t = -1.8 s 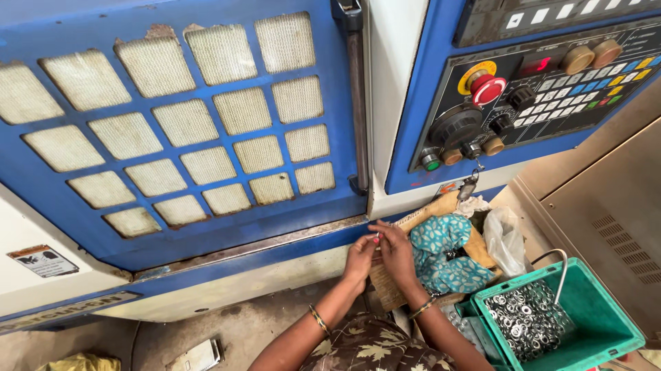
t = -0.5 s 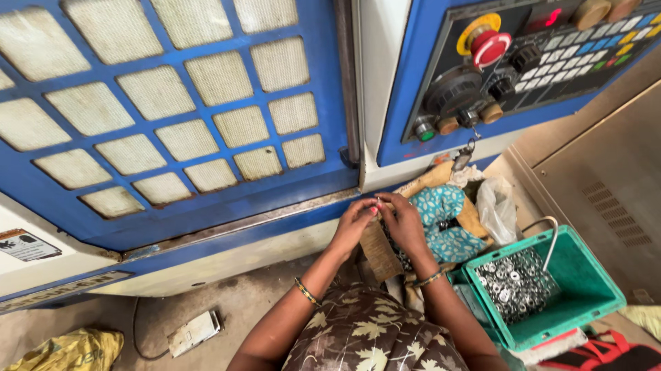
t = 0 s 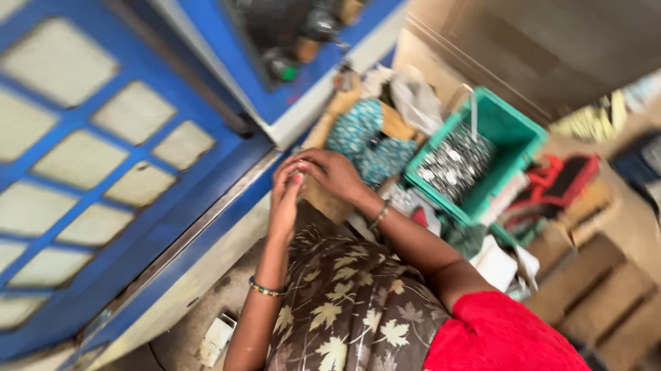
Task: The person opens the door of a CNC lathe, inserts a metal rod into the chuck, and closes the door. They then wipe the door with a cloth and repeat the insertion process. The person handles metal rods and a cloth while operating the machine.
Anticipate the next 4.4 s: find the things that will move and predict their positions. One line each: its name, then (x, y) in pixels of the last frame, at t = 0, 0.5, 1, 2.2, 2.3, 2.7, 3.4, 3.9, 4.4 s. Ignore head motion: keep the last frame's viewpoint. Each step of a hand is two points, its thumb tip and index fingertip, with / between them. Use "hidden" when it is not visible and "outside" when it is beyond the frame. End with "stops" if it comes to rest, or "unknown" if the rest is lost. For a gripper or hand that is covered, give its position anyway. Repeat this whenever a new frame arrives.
teal patterned cloth: (369, 144) (369, 144) (356, 144) (317, 168) (307, 168) (344, 158) (421, 294) outside outside
left hand: (298, 176)/(300, 166) (311, 176)/(314, 166) (304, 160)/(308, 158) (261, 170)/(262, 164) (249, 167)/(253, 163) (285, 188)/(290, 183) (423, 348)/(424, 304) outside outside
right hand: (302, 165)/(298, 157) (346, 154)/(343, 143) (384, 140)/(388, 117) (346, 132)/(346, 119) (348, 139)/(350, 127) (397, 191)/(405, 176) (419, 314)/(427, 298) outside outside

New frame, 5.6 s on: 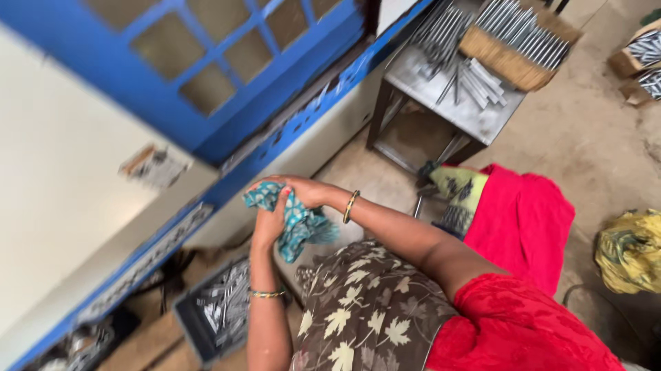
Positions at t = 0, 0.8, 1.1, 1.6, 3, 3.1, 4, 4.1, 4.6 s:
teal patterned cloth: (291, 216) (320, 87) (358, 68) (469, 73) (353, 51) (344, 50) (269, 112) (269, 116) (286, 109)
left hand: (287, 188)/(284, 183) (328, 85)/(323, 83) (370, 84)/(367, 72) (354, 62)/(357, 49) (336, 66)/(347, 54) (323, 68)/(335, 50) (231, 119)/(233, 93) (244, 118)/(240, 96) (238, 104)/(220, 92)
right hand: (273, 208)/(251, 191) (362, 65)/(350, 74) (369, 70)/(365, 66) (479, 56)/(488, 56) (349, 15)/(342, 30) (343, 17)/(335, 31) (281, 113)/(276, 106) (280, 114)/(273, 106) (273, 104)/(264, 104)

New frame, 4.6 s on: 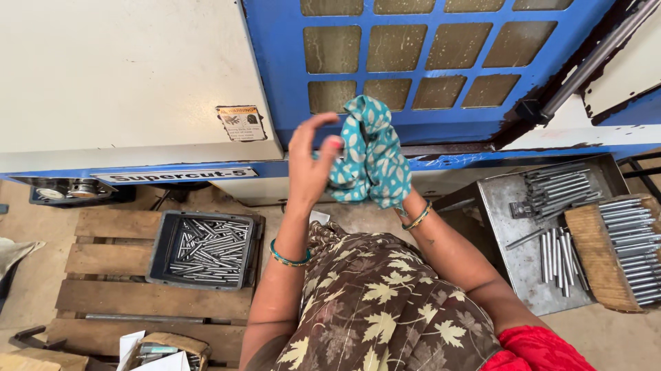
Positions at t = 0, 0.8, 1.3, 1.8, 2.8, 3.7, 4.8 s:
teal patterned cloth: (369, 155) (361, 165) (359, 170) (350, 174) (350, 179) stops
left hand: (332, 140)/(327, 120) (343, 142)/(334, 130) (335, 144)/(329, 135) (327, 146)/(322, 139) (333, 156)/(331, 143) (336, 154)/(335, 148) (332, 157)/(336, 142)
right hand: (362, 144)/(355, 136) (351, 151)/(344, 138) (356, 152)/(342, 149) (349, 153)/(336, 159) (351, 159)/(340, 161) (340, 179)/(331, 170) (349, 160)/(337, 165)

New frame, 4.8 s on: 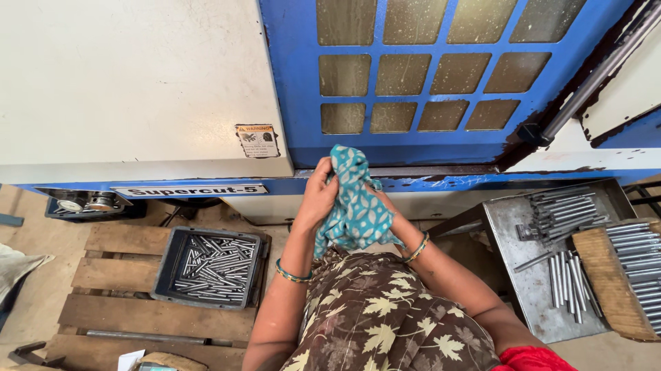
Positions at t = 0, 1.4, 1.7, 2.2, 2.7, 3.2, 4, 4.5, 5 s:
teal patterned cloth: (354, 203) (425, 208) (528, 207) outside stops
metal rod: hidden (351, 167) (374, 166) (494, 152) (483, 175) (606, 70) (551, 69) stops
left hand: (341, 176)/(345, 162) (339, 144)/(350, 150) (355, 136)/(367, 136) (494, 156)/(495, 147) (479, 144)/(475, 141) (429, 47)/(415, 5) (422, 51)/(415, 17) (412, 62)/(411, 33) (409, 63)/(411, 38)
right hand: (357, 180)/(345, 185) (385, 225)/(383, 211) (495, 204)/(498, 196) (476, 195)/(473, 173) (474, 178)/(467, 173) (590, 68)/(603, 51) (547, 62)/(547, 54) stops

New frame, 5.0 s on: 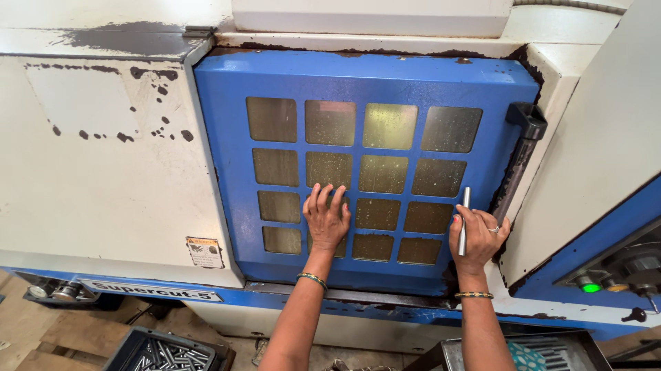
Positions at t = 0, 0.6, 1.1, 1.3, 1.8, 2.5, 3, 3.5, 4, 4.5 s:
left hand: (345, 203)/(343, 185) (342, 201)/(340, 186) (342, 194)/(340, 187) (341, 190)/(339, 188) (339, 183)/(338, 186) stops

